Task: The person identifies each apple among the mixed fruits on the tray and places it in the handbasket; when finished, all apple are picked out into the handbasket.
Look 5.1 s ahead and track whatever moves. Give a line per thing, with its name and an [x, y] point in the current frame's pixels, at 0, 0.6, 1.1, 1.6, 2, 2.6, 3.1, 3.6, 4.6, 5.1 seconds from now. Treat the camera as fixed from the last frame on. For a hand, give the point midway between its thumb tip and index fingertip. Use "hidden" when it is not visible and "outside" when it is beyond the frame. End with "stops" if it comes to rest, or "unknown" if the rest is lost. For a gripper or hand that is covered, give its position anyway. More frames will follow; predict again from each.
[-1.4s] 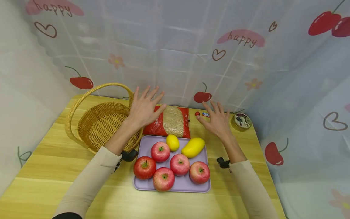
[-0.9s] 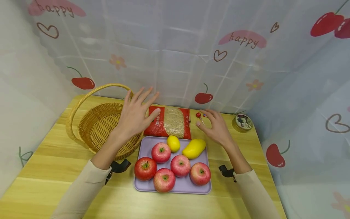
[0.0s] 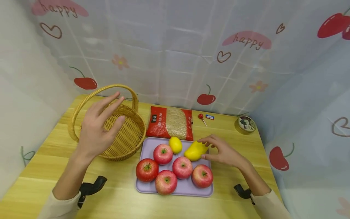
red-pink apple: [202, 176] [202, 176] [202, 177] [202, 177] [202, 177] [202, 176] [202, 177] [204, 175] [202, 165] [199, 161]
left hand: [124, 107] [81, 99] [82, 102] [83, 104] stops
right hand: [202, 150] [203, 167] [202, 175] [202, 178] [201, 178] [200, 178] [200, 177] [201, 175] [200, 166] [198, 162]

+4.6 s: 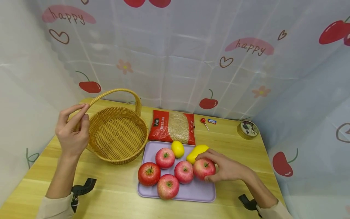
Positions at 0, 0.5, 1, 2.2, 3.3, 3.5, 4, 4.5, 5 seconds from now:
red-pink apple: [204, 169] [201, 165] [196, 161] [180, 157] [166, 147] [163, 145] [159, 140] [154, 139] [148, 139]
right hand: [202, 170] [200, 166] [195, 162] [178, 158] [163, 148] [160, 146] [156, 142] [151, 140] [144, 140]

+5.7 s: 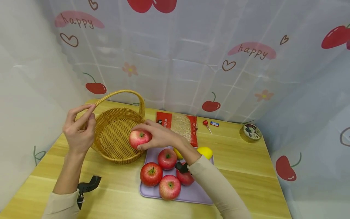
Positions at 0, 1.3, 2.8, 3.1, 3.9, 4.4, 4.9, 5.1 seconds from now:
red-pink apple: [140, 139] [133, 133] [123, 124] [122, 123] [121, 122] [120, 122] stops
right hand: [136, 139] [129, 133] [119, 124] [119, 121] [118, 119] stops

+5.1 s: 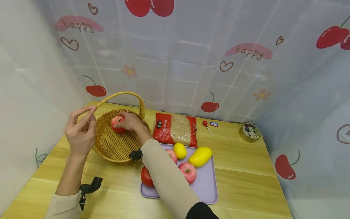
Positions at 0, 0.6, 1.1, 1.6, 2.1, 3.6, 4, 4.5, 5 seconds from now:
right hand: [116, 120] [117, 120] [116, 120] [118, 117] [126, 119] [185, 161] [187, 169] [186, 174] [184, 176]

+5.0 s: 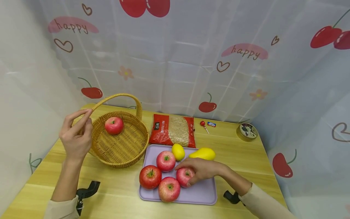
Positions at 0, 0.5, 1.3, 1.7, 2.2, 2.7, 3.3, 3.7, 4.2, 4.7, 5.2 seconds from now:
pink apple: [185, 177] [186, 177] [187, 178] [187, 176] [182, 172] [178, 169] [175, 160] [170, 156] [162, 150] [156, 145] [150, 142]
right hand: [182, 178] [183, 179] [186, 180] [185, 178] [179, 172] [175, 169] [171, 160] [166, 154] [158, 149] [153, 144] [145, 141]

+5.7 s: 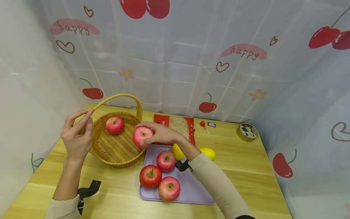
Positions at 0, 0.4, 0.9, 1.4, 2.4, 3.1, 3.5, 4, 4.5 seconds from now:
pink apple: [143, 137] [139, 134] [136, 131] [131, 130] [127, 130] [125, 133] [125, 134] [126, 129] [123, 127]
right hand: [139, 136] [136, 132] [131, 128] [128, 127] [123, 127] [123, 130] [124, 131] [125, 127] [125, 124]

